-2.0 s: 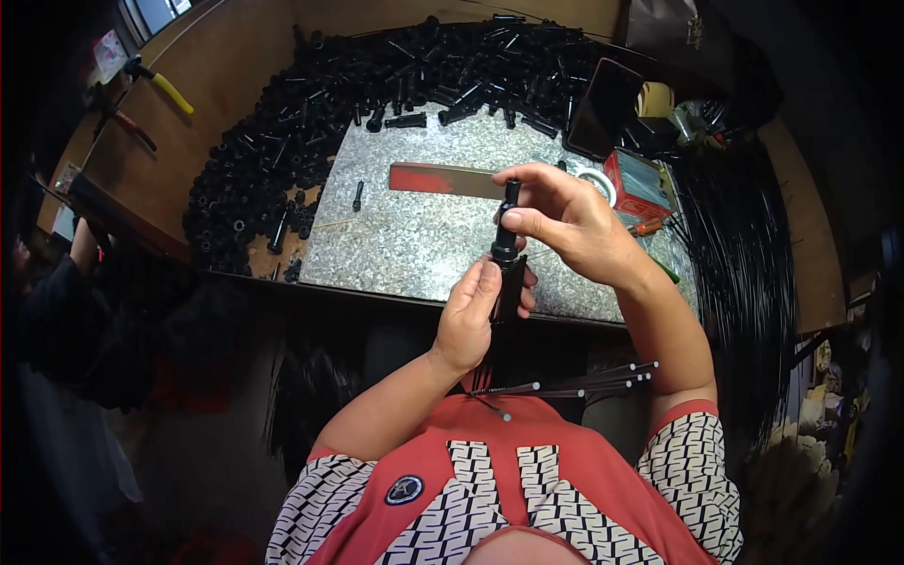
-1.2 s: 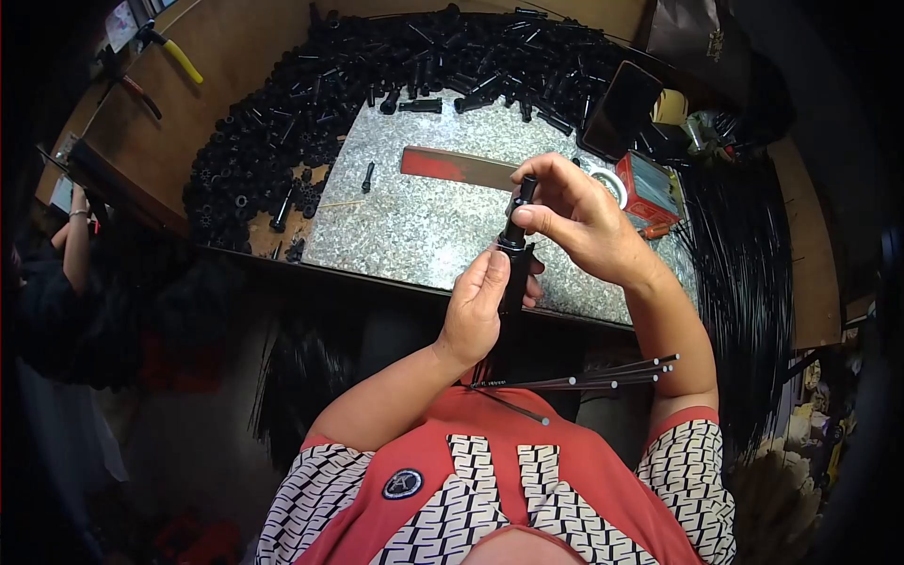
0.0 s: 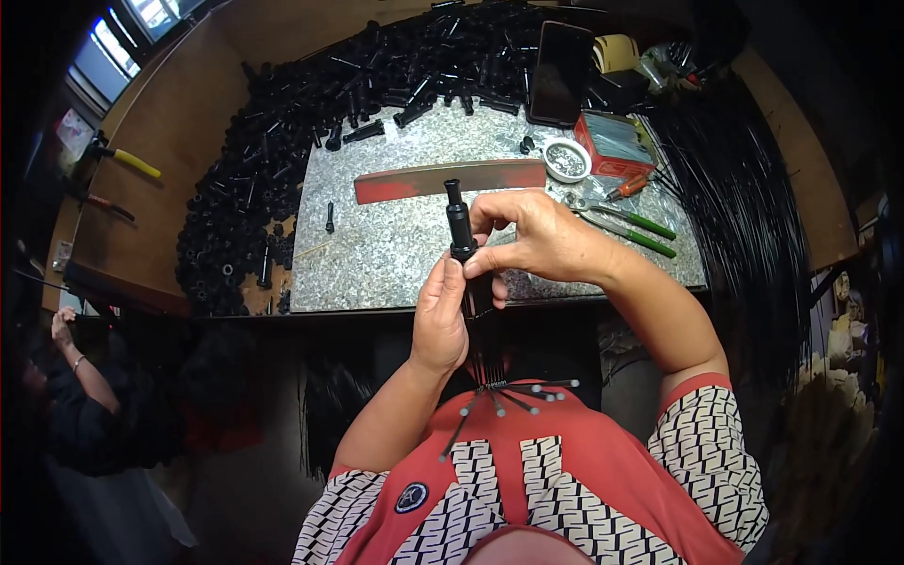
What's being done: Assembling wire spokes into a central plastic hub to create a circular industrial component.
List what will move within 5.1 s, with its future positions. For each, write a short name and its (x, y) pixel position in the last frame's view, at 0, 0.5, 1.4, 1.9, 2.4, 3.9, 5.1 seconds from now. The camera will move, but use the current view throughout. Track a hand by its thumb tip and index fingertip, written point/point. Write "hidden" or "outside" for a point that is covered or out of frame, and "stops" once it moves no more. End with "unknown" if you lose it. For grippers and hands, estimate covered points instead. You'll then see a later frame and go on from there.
black spoke bundle with plastic hub: (476, 290) (467, 287) (454, 290) (449, 295) (431, 293) (357, 293) (294, 288)
left hand: (451, 259)/(484, 240) (440, 258)/(469, 235) (442, 263)/(472, 236) (432, 276)/(451, 241) (417, 268)/(453, 232) (371, 307)/(361, 270) (335, 289)/(303, 265)
right hand: (475, 273)/(478, 240) (470, 277)/(478, 285) (466, 280)/(472, 301) (458, 292)/(458, 305) (446, 299)/(467, 312) (393, 321)/(413, 312) (350, 306)/(364, 301)

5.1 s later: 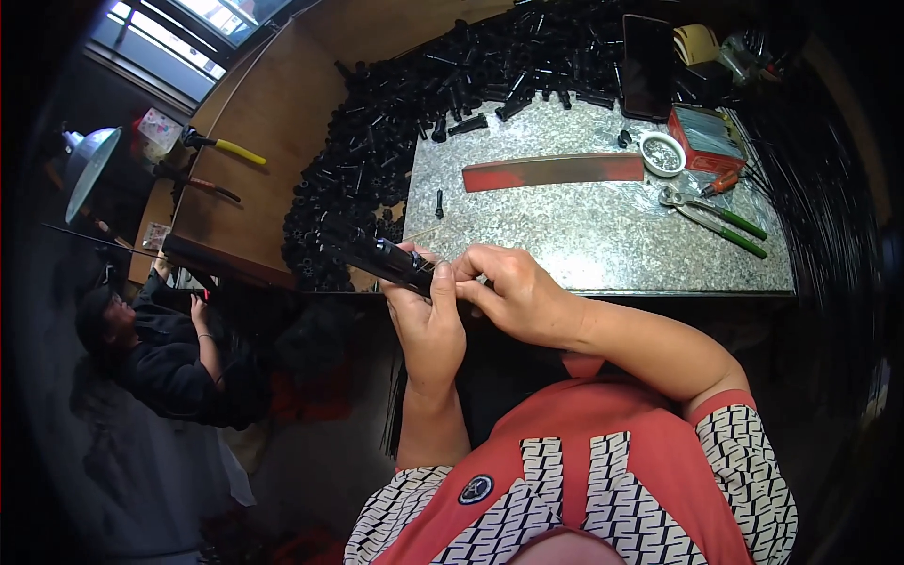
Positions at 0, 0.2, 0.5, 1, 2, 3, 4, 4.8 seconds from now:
black spoke bundle with plastic hub: (403, 266) (402, 267) (405, 272) (404, 271) (405, 286) (407, 297) (458, 269) (441, 280)
green-handled pincers: (712, 218) (712, 218) (712, 218) (712, 218) (712, 218) (712, 218) (698, 214) (680, 220)
left hand: (442, 268)/(412, 244) (443, 267)/(419, 248) (452, 270)/(422, 253) (456, 280)/(427, 256) (457, 294)/(425, 265) (458, 294)/(428, 284) (501, 266)/(488, 271) (508, 280)/(488, 285)
right hand: (456, 284)/(470, 281) (461, 287)/(471, 282) (463, 286)/(473, 288) (463, 290)/(462, 289) (460, 305)/(461, 301) (461, 312)/(476, 305) (705, 235)/(720, 222) (691, 251)/(713, 250)

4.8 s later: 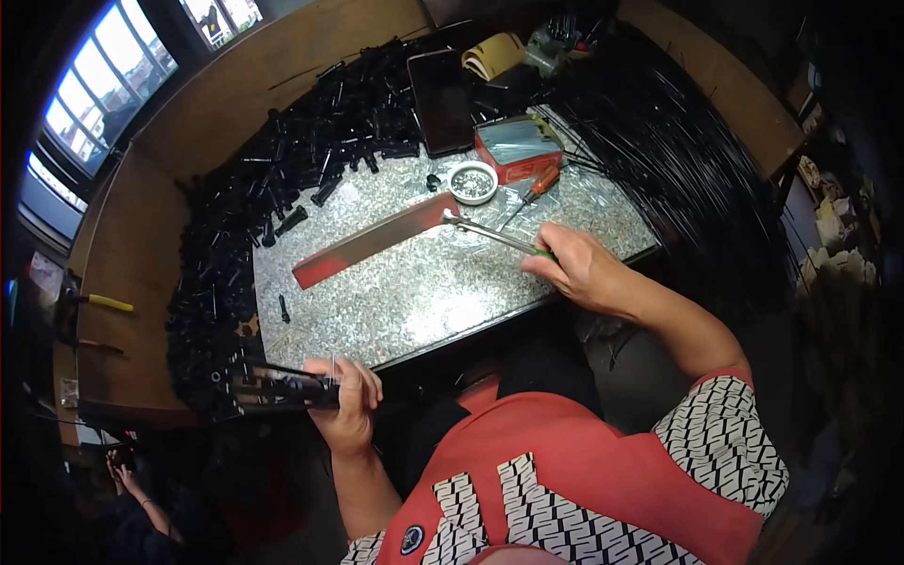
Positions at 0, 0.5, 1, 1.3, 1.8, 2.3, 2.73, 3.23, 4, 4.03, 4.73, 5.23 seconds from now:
black spoke bundle with plastic hub: (299, 388) (341, 386) (345, 382) (356, 399) (351, 390) (360, 388) (348, 392) (370, 385) (325, 401) (327, 405) (346, 391) (349, 388)
green-handled pincers: (508, 242) (417, 309) (429, 349) (441, 387) (437, 384) (440, 374) (441, 367) (448, 368) (434, 327) (429, 332) (413, 360) (419, 356)
left hand: (357, 367)/(342, 378) (397, 408)/(352, 342) (402, 386)/(355, 346) (398, 429)/(377, 364) (408, 424)/(390, 355) (418, 414)/(400, 378) (404, 423)/(375, 352) (443, 398)/(385, 368) (357, 423)/(357, 392) (364, 424)/(359, 392) (403, 408)/(378, 382) (408, 400)/(383, 379)
right hand: (529, 266)/(553, 254) (469, 280)/(458, 250) (480, 324)/(480, 309) (500, 380)/(493, 364) (494, 389)/(469, 367) (493, 381)/(491, 359) (500, 340)/(497, 318) (507, 335)/(503, 318) (497, 319)/(514, 300) (492, 311)/(508, 292) (492, 301)/(502, 305) (487, 294)/(507, 303)

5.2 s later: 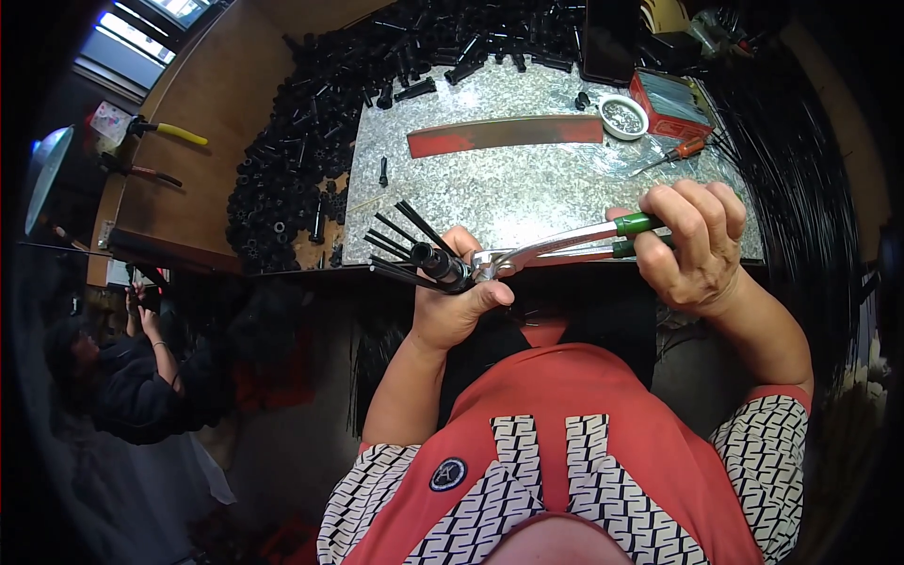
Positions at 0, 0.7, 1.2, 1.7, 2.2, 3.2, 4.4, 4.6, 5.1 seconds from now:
black spoke bundle with plastic hub: (439, 267) (446, 298) (434, 274) (444, 264) (473, 272) (458, 258) (467, 271) (465, 273) (470, 261)
green-handled pincers: (568, 244) (564, 308) (558, 279) (561, 267) (573, 276) (588, 230) (579, 95) (581, 90) (537, 220)
left hand: (505, 300)/(477, 270) (479, 358)/(488, 275) (481, 331)/(495, 253) (488, 325)/(500, 252) (527, 332)/(527, 254) (513, 296)/(501, 227) (525, 296)/(493, 232) (525, 298)/(492, 234) (532, 286)/(497, 219)
right hand: (627, 219)/(652, 234) (622, 341)/(628, 318) (617, 302)/(618, 272) (618, 286)/(628, 242) (636, 296)/(609, 247) (604, 256)/(616, 249) (618, 113)/(623, 109) (615, 113)/(622, 110) (512, 258)/(511, 247)

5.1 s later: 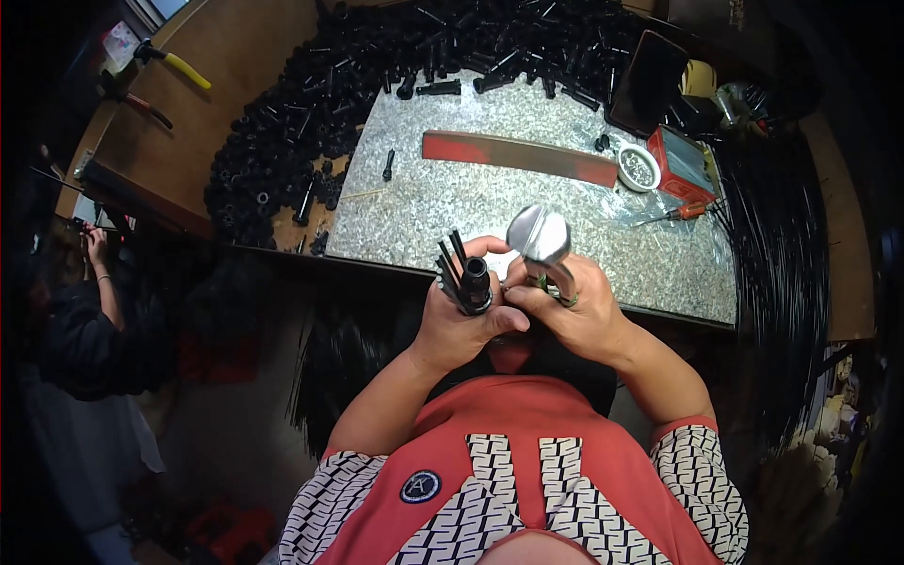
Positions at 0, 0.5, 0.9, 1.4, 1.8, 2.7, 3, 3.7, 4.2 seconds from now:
black spoke bundle with plastic hub: (470, 285) (467, 297) (470, 299) (471, 294) (463, 295) (420, 298) (425, 295) (440, 292) (439, 307)
green-handled pincers: (548, 260) (571, 236) (587, 207) (560, 227) (551, 231) (529, 321) (529, 317) (536, 319) (542, 331)
left hand: (531, 324)/(504, 247) (529, 335)/(507, 265) (529, 336)/(513, 267) (514, 341)/(496, 249) (506, 342)/(492, 249) (467, 355)/(492, 277) (479, 355)/(499, 289) (504, 344)/(500, 279) (490, 368)/(503, 302)
right hand: (516, 292)/(516, 281) (520, 289)/(519, 284) (523, 273)/(521, 271) (500, 302)/(499, 300) (495, 307)/(494, 304) (585, 335)/(554, 288) (580, 332)/(553, 285) (588, 336)/(556, 287) (605, 339)/(568, 300)

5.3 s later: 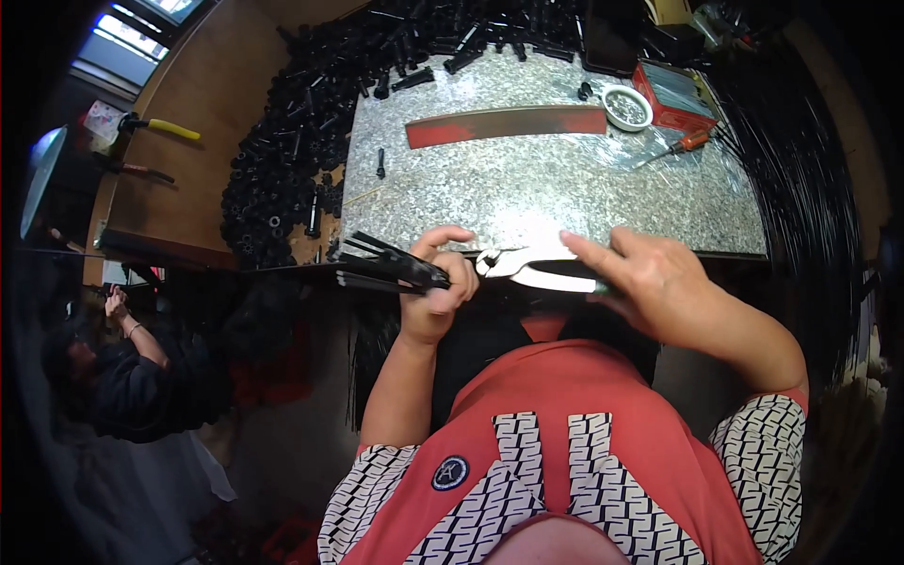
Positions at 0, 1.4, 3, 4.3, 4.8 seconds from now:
black spoke bundle with plastic hub: (410, 271) (572, 273) (535, 220) (545, 206) (533, 198)
green-handled pincers: (548, 267) (682, 198) stops
small black plastic ring hub: hidden hidden hidden (345, 150) (443, 93)
left hand: (440, 295)/(469, 232) (564, 274)/(524, 160) (481, 152)/(467, 119) (323, 138)/(340, 130) (422, 103)/(441, 64)
right hand: (613, 291)/(575, 232) (544, 320)/(561, 304) (522, 200)/(522, 193) (533, 183)/(538, 166) (502, 161)/(514, 164)

